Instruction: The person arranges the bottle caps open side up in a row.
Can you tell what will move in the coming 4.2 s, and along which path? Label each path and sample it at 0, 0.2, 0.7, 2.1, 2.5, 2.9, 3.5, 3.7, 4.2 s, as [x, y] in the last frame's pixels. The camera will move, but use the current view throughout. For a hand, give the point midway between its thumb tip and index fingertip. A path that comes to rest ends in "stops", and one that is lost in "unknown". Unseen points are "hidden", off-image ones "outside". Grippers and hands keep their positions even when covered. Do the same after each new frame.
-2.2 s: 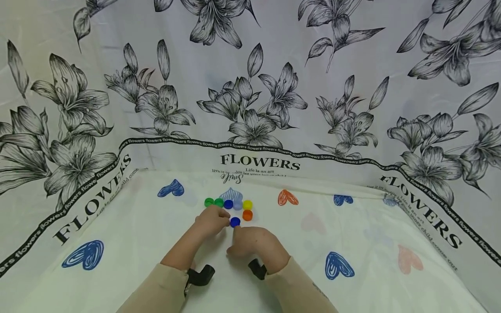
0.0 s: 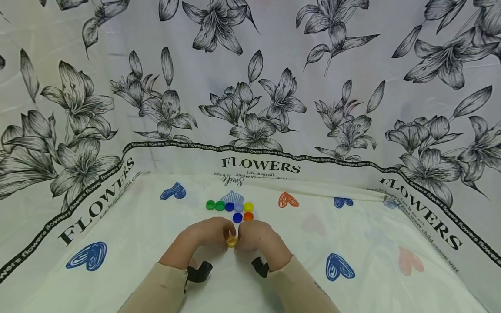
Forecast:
translucent yellow bottle cap: [232, 243] [231, 242] [233, 239] [223, 219] [223, 220] [226, 218] stops
white bottle cap: [212, 238] [212, 238] [212, 238] [212, 238] [212, 238] [212, 238] [222, 235] [219, 239] [224, 236]
left hand: [224, 244] [224, 245] [226, 241] [212, 220] [212, 221] [215, 220] [212, 237] [209, 247] [212, 243]
right hand: [233, 249] [230, 249] [229, 243] [215, 234] [215, 234] [215, 236] [217, 242] [218, 245] [219, 245]

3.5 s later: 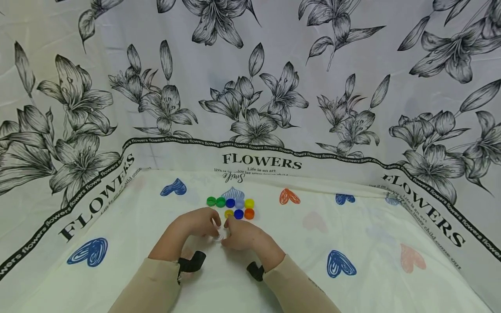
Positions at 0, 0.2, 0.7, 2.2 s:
left hand: [213, 234] [209, 244] [212, 240] [207, 223]

